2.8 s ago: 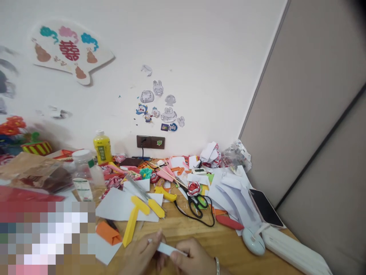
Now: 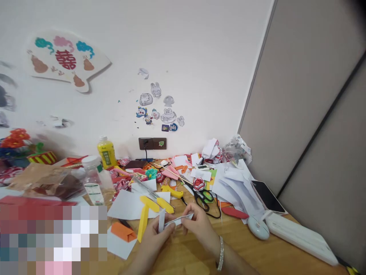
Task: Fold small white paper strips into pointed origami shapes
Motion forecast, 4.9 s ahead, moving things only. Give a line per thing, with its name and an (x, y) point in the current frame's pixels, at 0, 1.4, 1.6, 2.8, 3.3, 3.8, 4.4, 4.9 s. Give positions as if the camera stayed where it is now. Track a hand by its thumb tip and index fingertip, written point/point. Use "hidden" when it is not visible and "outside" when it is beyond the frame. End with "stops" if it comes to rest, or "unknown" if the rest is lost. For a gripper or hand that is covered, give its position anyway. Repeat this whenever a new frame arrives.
narrow folded white paper strip: (162, 222) (172, 226) (173, 217) (187, 174) hidden hidden hidden hidden
second narrow folded white paper strip: (178, 221) (174, 224) (175, 216) (188, 173) hidden hidden hidden hidden
small white origami paper: hidden hidden hidden hidden (200, 174) (186, 208) (186, 224) (187, 240)
flat white paper rectangle: hidden hidden hidden hidden (198, 172) (181, 201) (184, 207) (185, 208)
left hand: (177, 222)/(176, 221) (173, 220)/(177, 230) (173, 222)/(179, 221) unknown
right hand: (182, 219)/(185, 217) (173, 221)/(176, 235) (172, 223)/(173, 236) (192, 178)/(189, 171) (204, 172)/(204, 171) (195, 202)/(195, 209) (200, 197)/(196, 201) (204, 244)/(201, 248)

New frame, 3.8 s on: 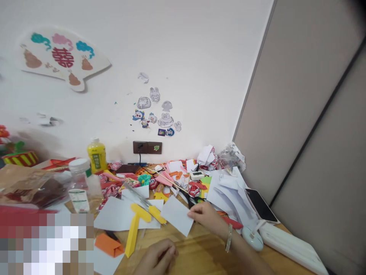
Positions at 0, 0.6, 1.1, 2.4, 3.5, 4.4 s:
small white origami paper: (180, 218) (180, 237) (180, 256) (183, 242) (183, 247) (185, 252)
flat white paper rectangle: (174, 211) (178, 217) stops
left hand: (177, 246)/(175, 265) (178, 260)/(187, 256) outside outside/(189, 260) outside/(188, 261) outside/(190, 262)
right hand: (190, 212)/(189, 220) (195, 207)/(191, 211) (197, 260)/(194, 264) (188, 246)/(186, 251) (187, 249)/(186, 250) (188, 252)/(182, 254)

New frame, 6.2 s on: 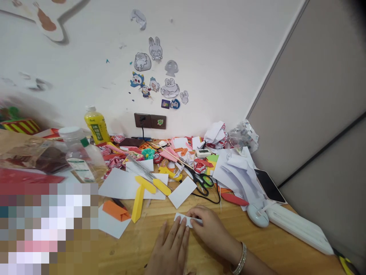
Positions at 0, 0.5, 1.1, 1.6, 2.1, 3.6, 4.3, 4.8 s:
small white origami paper: (188, 221) (188, 221) (188, 222) (188, 222) (188, 223) (188, 222) (196, 224) (194, 222)
right hand: (193, 220)/(187, 222) (191, 223)/(189, 223) (190, 220)/(188, 223) (192, 220)/(188, 223) (191, 222)/(191, 223) (192, 220)/(189, 222) (207, 244)/(196, 227) (213, 245)/(203, 229)

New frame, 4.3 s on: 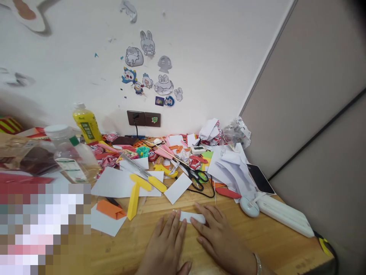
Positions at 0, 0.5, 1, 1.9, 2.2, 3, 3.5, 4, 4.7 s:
small white origami paper: (191, 218) (190, 217) (186, 214) (182, 221) (176, 218) (179, 214) (180, 213) (178, 209) (179, 210)
left hand: (185, 262)/(187, 223) (185, 260)/(187, 221) (180, 242)/(172, 212) (173, 220)/(178, 223) (178, 225)/(178, 232) (177, 226)/(178, 234) (176, 229)/(179, 234) (175, 223)/(178, 229) (175, 221)/(176, 227)
right hand: (202, 236)/(191, 221) (207, 237)/(198, 223) (208, 230)/(196, 223) (192, 213)/(185, 218) (193, 216)/(183, 221) (189, 224)/(184, 230) (186, 229)/(185, 230) (183, 222)/(183, 222) (186, 223)/(186, 220)

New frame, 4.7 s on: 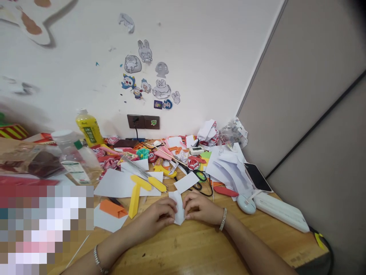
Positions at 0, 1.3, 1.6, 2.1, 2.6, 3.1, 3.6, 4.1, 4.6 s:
small white origami paper: (178, 208) (175, 205) (175, 205) (174, 205) (175, 206) (173, 206) (182, 206) (189, 221) (178, 214)
left hand: (174, 218)/(175, 224) (179, 214)/(174, 217) (178, 214)/(173, 218) (175, 212)/(170, 216) (174, 212)/(170, 215) (169, 205)/(165, 206) (172, 220)/(181, 216) (176, 231)/(191, 235) (179, 239)/(182, 226)
right hand: (185, 220)/(185, 218) (179, 214)/(179, 215) (180, 213)/(179, 214) (179, 230)/(176, 230) (186, 219)/(181, 218) (182, 228)/(177, 228) (196, 211)/(191, 208) (192, 212)/(184, 199) (186, 219)/(184, 222)

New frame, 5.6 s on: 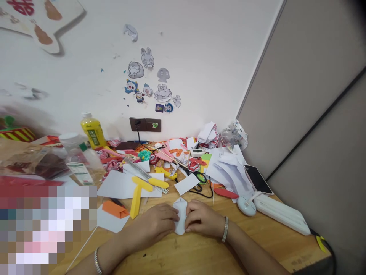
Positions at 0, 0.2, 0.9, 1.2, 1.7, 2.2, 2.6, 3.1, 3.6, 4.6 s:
left hand: (175, 228)/(179, 234) (177, 227)/(180, 232) (178, 220)/(179, 225) (178, 219)/(179, 223) (177, 218)/(180, 220) (177, 218)/(180, 220) (176, 219)/(179, 218) (172, 219)/(177, 216) (169, 203)/(175, 199) (168, 211)/(168, 214)
right hand: (184, 232)/(184, 229) (184, 232)/(184, 228) (180, 224)/(183, 220) (182, 222)/(184, 219) (185, 232)/(180, 232) (190, 226)/(187, 228) (185, 235)/(179, 236) (184, 234)/(181, 237) (191, 234)/(181, 236) (189, 213)/(189, 211)

